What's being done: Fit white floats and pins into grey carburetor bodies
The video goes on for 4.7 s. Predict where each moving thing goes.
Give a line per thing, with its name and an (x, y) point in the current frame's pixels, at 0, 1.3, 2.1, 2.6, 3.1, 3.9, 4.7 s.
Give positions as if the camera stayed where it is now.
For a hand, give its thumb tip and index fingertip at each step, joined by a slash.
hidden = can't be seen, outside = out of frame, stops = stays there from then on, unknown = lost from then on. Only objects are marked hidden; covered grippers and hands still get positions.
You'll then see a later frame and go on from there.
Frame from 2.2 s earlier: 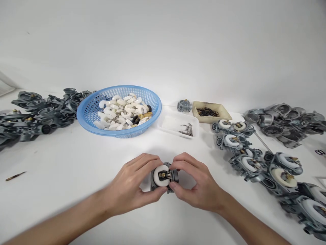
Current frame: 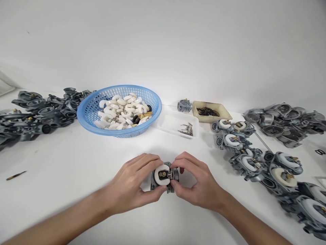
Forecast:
right hand: (176, 179)/(171, 172) (176, 180)/(172, 174) (175, 188)/(169, 177) (174, 187)/(170, 181) (175, 187)/(173, 180) (171, 188)/(171, 182) (170, 188)/(170, 180)

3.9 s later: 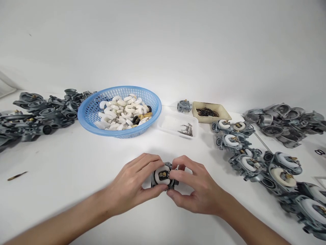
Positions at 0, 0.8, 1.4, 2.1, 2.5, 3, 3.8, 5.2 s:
right hand: (171, 188)/(171, 182) (170, 188)/(170, 180) (170, 190)/(169, 179) (170, 189)/(170, 179) (170, 191)/(170, 179) (170, 189)/(169, 176) (170, 190)/(169, 177) (177, 182)/(171, 168)

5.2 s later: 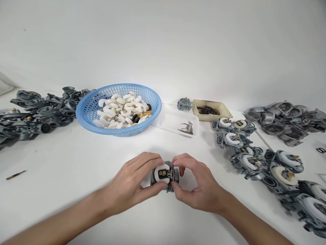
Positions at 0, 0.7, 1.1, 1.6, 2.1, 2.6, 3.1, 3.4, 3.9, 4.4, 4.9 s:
right hand: (177, 181)/(171, 166) (176, 181)/(170, 168) (176, 181)/(170, 167) (177, 181)/(170, 167) (177, 180)/(170, 167) (176, 180)/(171, 167) (176, 181)/(171, 167) (176, 181)/(171, 166) (176, 181)/(170, 165) (165, 193)/(164, 161) (169, 190)/(163, 163)

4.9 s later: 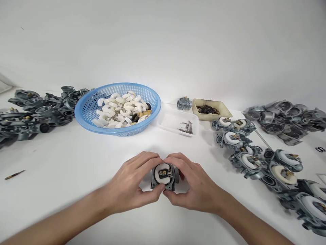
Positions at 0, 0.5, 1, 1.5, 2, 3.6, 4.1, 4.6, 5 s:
grey carburetor body with white float: (164, 176) (164, 176) (164, 177) (165, 176) (168, 175) (267, 137) (264, 138) stops
left hand: (159, 181)/(166, 164) (161, 180)/(166, 163) (161, 180)/(166, 163) (160, 183)/(165, 161) (156, 178)/(160, 159) (163, 184)/(162, 168) (164, 181)/(160, 166) (58, 107)/(56, 101) unknown
right hand: (169, 189)/(162, 162) (169, 189)/(162, 163) (170, 189)/(162, 163) (170, 189)/(161, 162) (171, 188)/(162, 166) (266, 130)/(253, 131) unknown

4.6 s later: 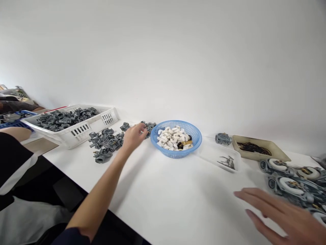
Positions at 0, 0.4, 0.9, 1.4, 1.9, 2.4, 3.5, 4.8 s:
grey carburetor body: hidden hidden (131, 135) (132, 124) (226, 192) (231, 205) (222, 201) (216, 199)

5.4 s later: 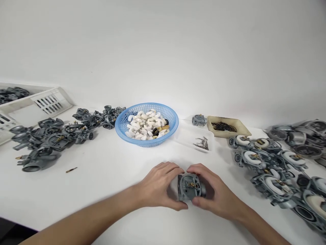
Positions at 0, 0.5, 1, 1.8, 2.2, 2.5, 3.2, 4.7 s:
grey carburetor body: (191, 187) (189, 189) (191, 187) (198, 192) (198, 190) (195, 188) (192, 187) (191, 187)
white horseshoe-shaped float: hidden hidden (144, 119) (197, 180) (197, 189) (195, 184) (190, 185) (189, 186)
left hand: (184, 210)/(185, 176) (181, 205)/(183, 177) (149, 122)/(149, 118) (195, 175)/(196, 184) (196, 181)/(198, 193) (188, 195)/(194, 175) (187, 191)/(194, 177) (188, 191)/(191, 176)
right hand: (191, 199)/(186, 174) (191, 207)/(185, 176) (191, 205)/(185, 177) (200, 198)/(204, 166) (199, 197)/(202, 178) (196, 192)/(199, 176) (194, 196)/(193, 178) (191, 205)/(190, 177)

